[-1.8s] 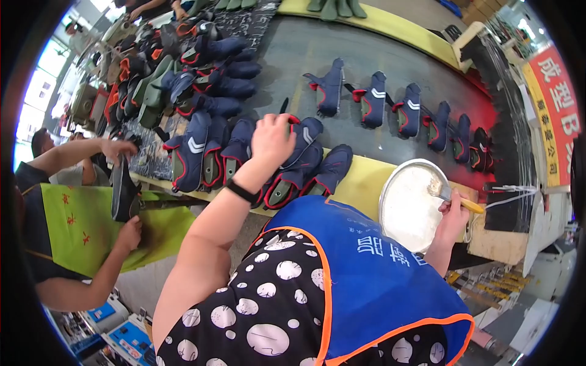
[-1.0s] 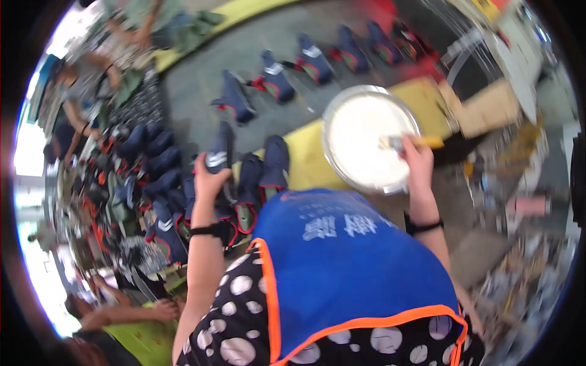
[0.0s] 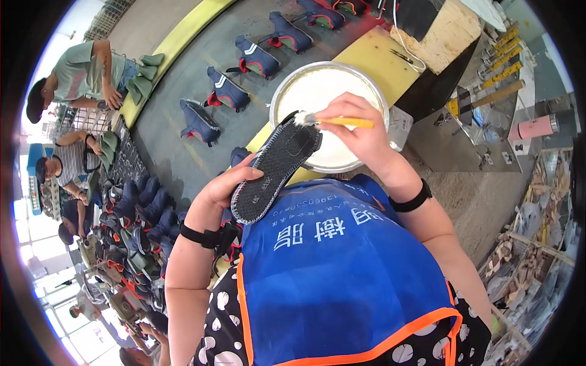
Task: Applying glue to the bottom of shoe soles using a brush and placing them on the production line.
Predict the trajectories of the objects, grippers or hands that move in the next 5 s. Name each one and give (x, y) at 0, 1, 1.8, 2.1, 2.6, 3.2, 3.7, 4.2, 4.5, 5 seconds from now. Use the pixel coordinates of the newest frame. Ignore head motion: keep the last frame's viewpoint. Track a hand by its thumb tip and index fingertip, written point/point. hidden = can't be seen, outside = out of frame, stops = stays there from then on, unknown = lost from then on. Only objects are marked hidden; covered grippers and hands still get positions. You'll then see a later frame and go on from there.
yellow-handled glue brush: (331, 121) (332, 108) (313, 114) (299, 148) (321, 99) (320, 98) (313, 106) (352, 101) (386, 114) (366, 89)
navy shoe with white chevrons: (275, 168) (266, 175) (259, 167) (258, 162) (262, 171) (263, 175) (253, 173) (193, 147) (198, 140) (204, 130)
left hand: (259, 171)/(271, 155) (239, 185)/(262, 162) (234, 189)/(244, 151) (236, 186)/(241, 148) (237, 192)/(251, 157) (231, 182)/(253, 178) (224, 190)/(245, 160) (185, 155)/(188, 149) (196, 136)/(186, 142) (195, 153)/(187, 152)
right hand: (323, 122)/(325, 112) (316, 112)/(321, 107) (299, 112)/(312, 118) (281, 147)/(294, 150) (306, 100)/(313, 101) (307, 102)/(311, 95) (296, 113)/(303, 113) (341, 96)/(344, 103) (384, 104)/(388, 112) (359, 78)/(363, 86)

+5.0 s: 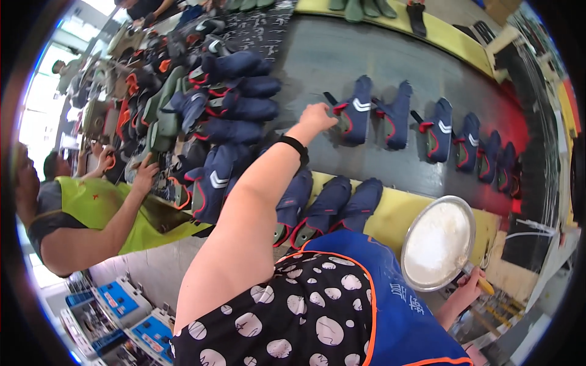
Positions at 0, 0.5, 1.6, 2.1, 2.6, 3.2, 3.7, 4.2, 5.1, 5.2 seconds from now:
yellow-handled glue brush: (473, 275) (466, 257) (470, 260) (461, 262) (437, 248) (456, 280) (455, 282) (462, 276) (457, 270) (447, 279)
navy shoe with white chevrons: (356, 112) (370, 110) stops
navy shoe with red trim: (190, 105) (191, 100) (287, 219) (293, 209) (314, 235) (406, 276) (415, 282) (413, 277) (420, 264) (421, 259)
left hand: (334, 121)/(327, 107) (201, 118)/(187, 111) (312, 169)/(292, 164) (298, 239)/(263, 200) (290, 243)/(300, 219) (397, 267)/(402, 247) (406, 272)/(406, 257) (404, 267)/(409, 247) (401, 260)/(420, 226) (401, 257)/(418, 222)
right hand: (479, 268)/(475, 273) (472, 252)/(468, 256) (476, 254)/(472, 255) (465, 255)/(462, 256) (434, 245)/(437, 249) (456, 275)/(460, 274) (452, 280)/(455, 279) (458, 272)/(459, 273) (460, 262)/(457, 269) (447, 271)/(444, 279)

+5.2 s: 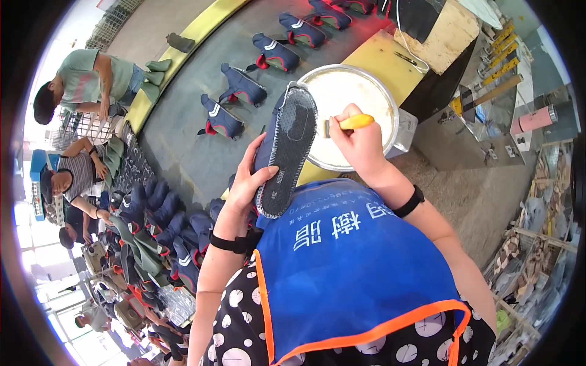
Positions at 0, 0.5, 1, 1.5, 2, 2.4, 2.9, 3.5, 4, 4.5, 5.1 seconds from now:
yellow-handled glue brush: (344, 124) (334, 144) (342, 79) (324, 126) (382, 113) (374, 112) (363, 109) (387, 114) (371, 117) (352, 113) (347, 130)
navy shoe with red trim: (286, 151) (287, 152) (285, 162) (240, 154) (210, 149) (207, 140) (212, 129) stops
navy shoe with white chevrons: (259, 171) (259, 171) (259, 171) (259, 171) (259, 171) (259, 171) (259, 171) (272, 169) (268, 174) (274, 176) (306, 156)
left hand: (275, 170)/(270, 136) (278, 171)/(272, 136) (270, 182)/(272, 142) (233, 169)/(241, 149) (209, 145)/(205, 152) (217, 146)/(206, 155) (276, 198)/(253, 194) (275, 184)/(246, 186) (273, 180)/(268, 172) (263, 196)/(266, 168) (295, 164)/(302, 147)
right hand: (331, 121)/(343, 128) (321, 139)/(333, 145) (330, 78)/(340, 80) (308, 130)/(317, 133) (376, 105)/(380, 110) (369, 105)/(374, 109) (358, 102)/(361, 105) (379, 109)/(382, 111) (360, 119)/(364, 118) (344, 116)/(352, 114) (336, 132)/(337, 125)

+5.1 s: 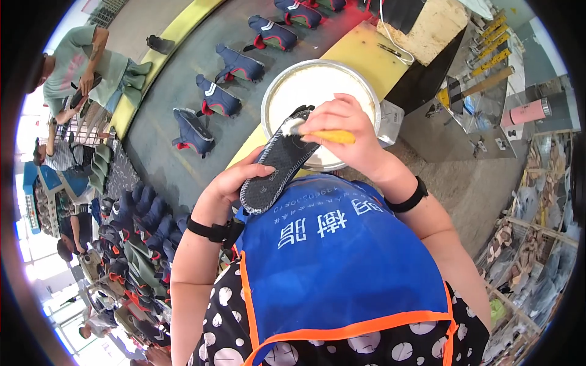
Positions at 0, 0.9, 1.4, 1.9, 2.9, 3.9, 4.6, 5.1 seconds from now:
yellow-handled glue brush: (320, 134) (327, 98) (322, 105) (324, 99) (319, 86) (378, 95) (356, 78) (331, 90)
navy shoe with white chevrons: (279, 161) (273, 157) (263, 152) (262, 150) (267, 164) (185, 157) (191, 137) (191, 137)
left hand: (270, 168)/(279, 148) (256, 176)/(266, 145) (252, 176)/(255, 142) (256, 178)/(248, 134) (243, 180)/(263, 160) (189, 156)/(182, 157) (118, 206)/(102, 216) (125, 206)/(131, 212)
right hand: (309, 135)/(309, 128) (317, 98)/(324, 97) (308, 101)/(317, 106) (312, 97)/(323, 101) (306, 92)/(313, 86) (372, 88)/(373, 89) (344, 74)/(350, 75) (322, 85)/(327, 84)

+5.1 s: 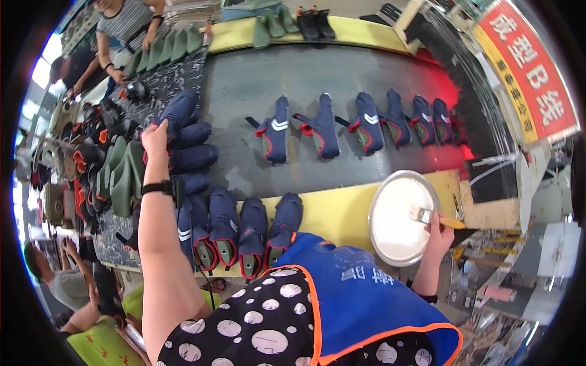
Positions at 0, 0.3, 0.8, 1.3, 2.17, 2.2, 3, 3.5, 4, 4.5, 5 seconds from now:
yellow-handled glue brush: (436, 219) (436, 221) (442, 246) (399, 229) (422, 249) (424, 247) (418, 250) (436, 230) (438, 233) (433, 237) (427, 246)
navy shoe with red trim: (176, 114) (278, 135) (334, 213) (341, 217) (398, 254) (398, 254) (395, 243) (396, 253) (381, 250) (386, 251) (382, 245)
left hand: (165, 118)/(165, 131) (235, 132)/(237, 134) (313, 202)/(294, 197) (323, 215)/(315, 194) (373, 244)/(372, 228) (373, 244)/(373, 228) (370, 242)/(374, 216) (374, 248)/(377, 229) (360, 234)/(360, 237) (368, 243)/(371, 233) (368, 244)/(372, 223)
right hand: (436, 213)/(434, 212) (436, 216)/(435, 215) (442, 242)/(440, 241) (393, 230)/(397, 228) (419, 248)/(423, 245) (419, 248)/(422, 244) (416, 243)/(415, 248) (434, 226)/(436, 232) (427, 233)/(431, 229) (430, 234)/(429, 234) (423, 240)/(421, 246)

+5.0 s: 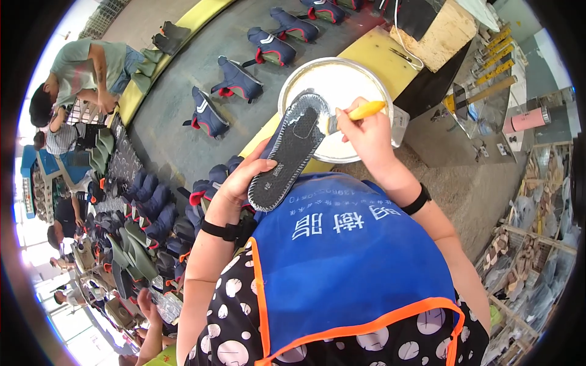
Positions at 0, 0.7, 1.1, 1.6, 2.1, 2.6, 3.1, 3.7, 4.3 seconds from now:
yellow-handled glue brush: (352, 116) (379, 91) (397, 112) (400, 117) (381, 109) (390, 101) (385, 106) (351, 110) (359, 103)
navy shoe with red trim: (287, 152) (225, 139) (187, 149) (188, 142) (191, 129) stops
navy shoe with white chevrons: hidden (267, 164) (267, 164) (267, 164) (267, 164) (281, 158) (268, 157) (252, 163) (294, 151)
left hand: (273, 162)/(284, 138) (208, 150)/(233, 145) (184, 139)/(187, 144) (196, 143)/(183, 145) (262, 185)/(245, 172) (288, 178)/(261, 168) (290, 179)/(248, 169) (247, 181)/(247, 160) (280, 156)/(288, 143)
right hand: (337, 113)/(346, 121) (370, 83)/(370, 88) (396, 102)/(397, 110) (399, 107)/(399, 115) (381, 98)/(382, 105) (389, 92)/(390, 100) (374, 104)/(376, 107) (344, 113)/(349, 111) (352, 105)/(353, 101)

